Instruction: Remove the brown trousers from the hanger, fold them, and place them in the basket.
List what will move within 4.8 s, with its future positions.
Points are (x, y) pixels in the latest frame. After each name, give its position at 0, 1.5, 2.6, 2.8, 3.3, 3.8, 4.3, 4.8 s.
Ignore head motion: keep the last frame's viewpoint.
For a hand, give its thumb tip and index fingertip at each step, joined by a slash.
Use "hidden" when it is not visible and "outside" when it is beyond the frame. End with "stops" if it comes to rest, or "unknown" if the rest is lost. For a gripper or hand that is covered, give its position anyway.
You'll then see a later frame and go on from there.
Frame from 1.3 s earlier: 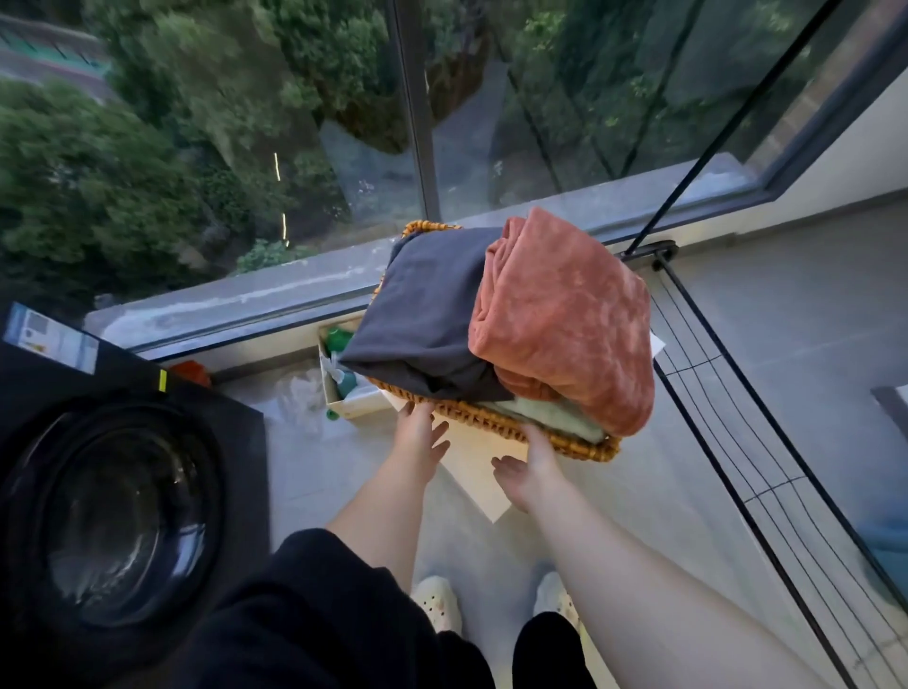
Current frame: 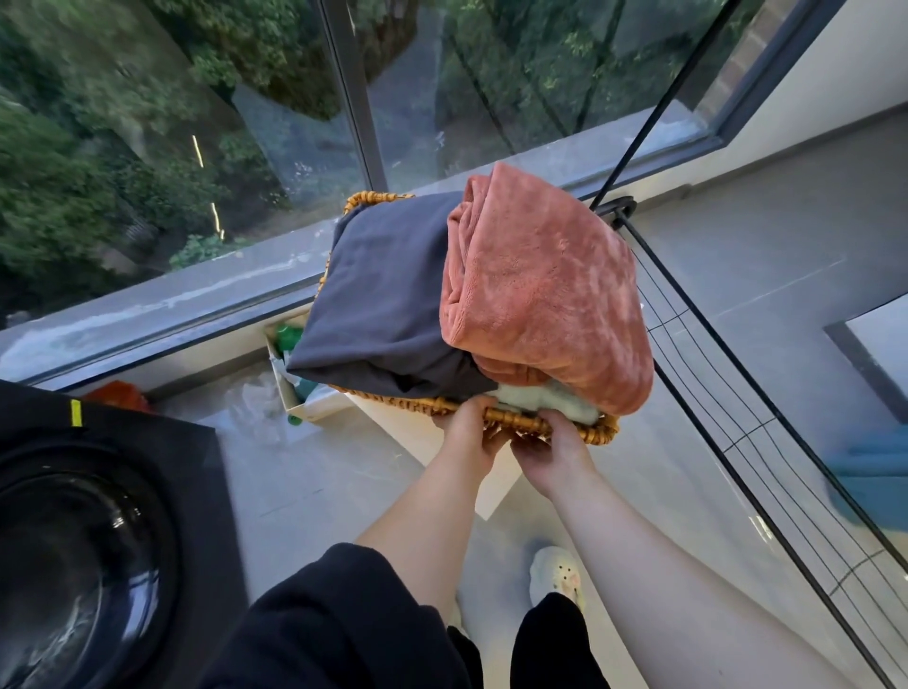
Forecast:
wicker basket of folded clothes: (471, 315) (470, 317) outside hidden hidden hidden hidden hidden
left hand: (497, 403)/(476, 400) (489, 424)/(486, 408) unknown
right hand: (530, 405)/(524, 411) (566, 418)/(570, 419) outside unknown

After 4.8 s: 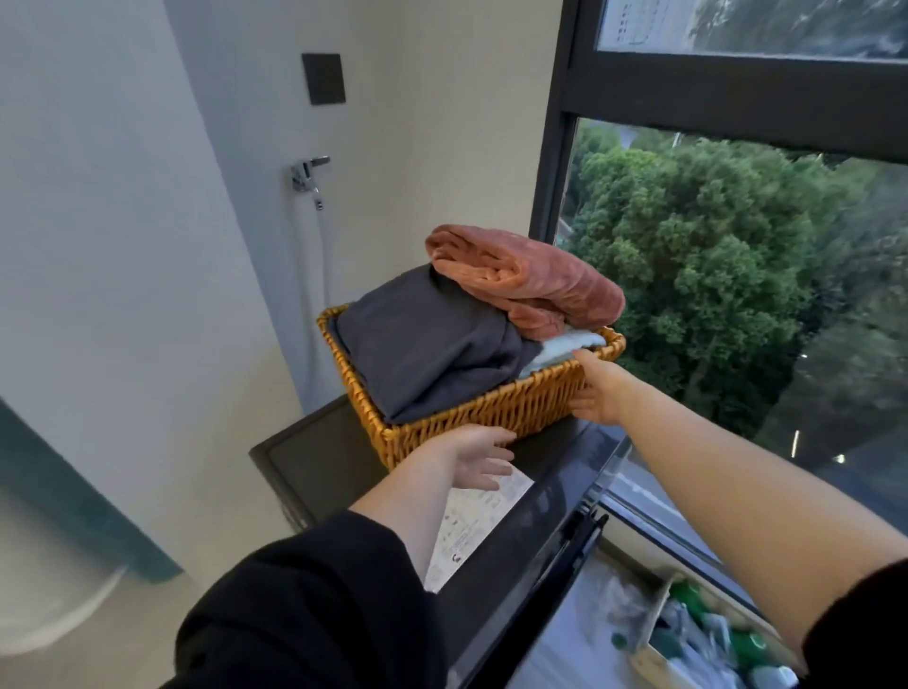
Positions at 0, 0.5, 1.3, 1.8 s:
wicker basket of folded clothes: (471, 355) (459, 363) (459, 382) (464, 378)
left hand: (515, 442)/(507, 447) (347, 387)/(348, 406) (390, 429)/(397, 451) (392, 431)/(397, 421)
right hand: (567, 350)/(580, 375) (491, 389)/(498, 405) (537, 393)/(551, 413) (542, 391)/(549, 415)

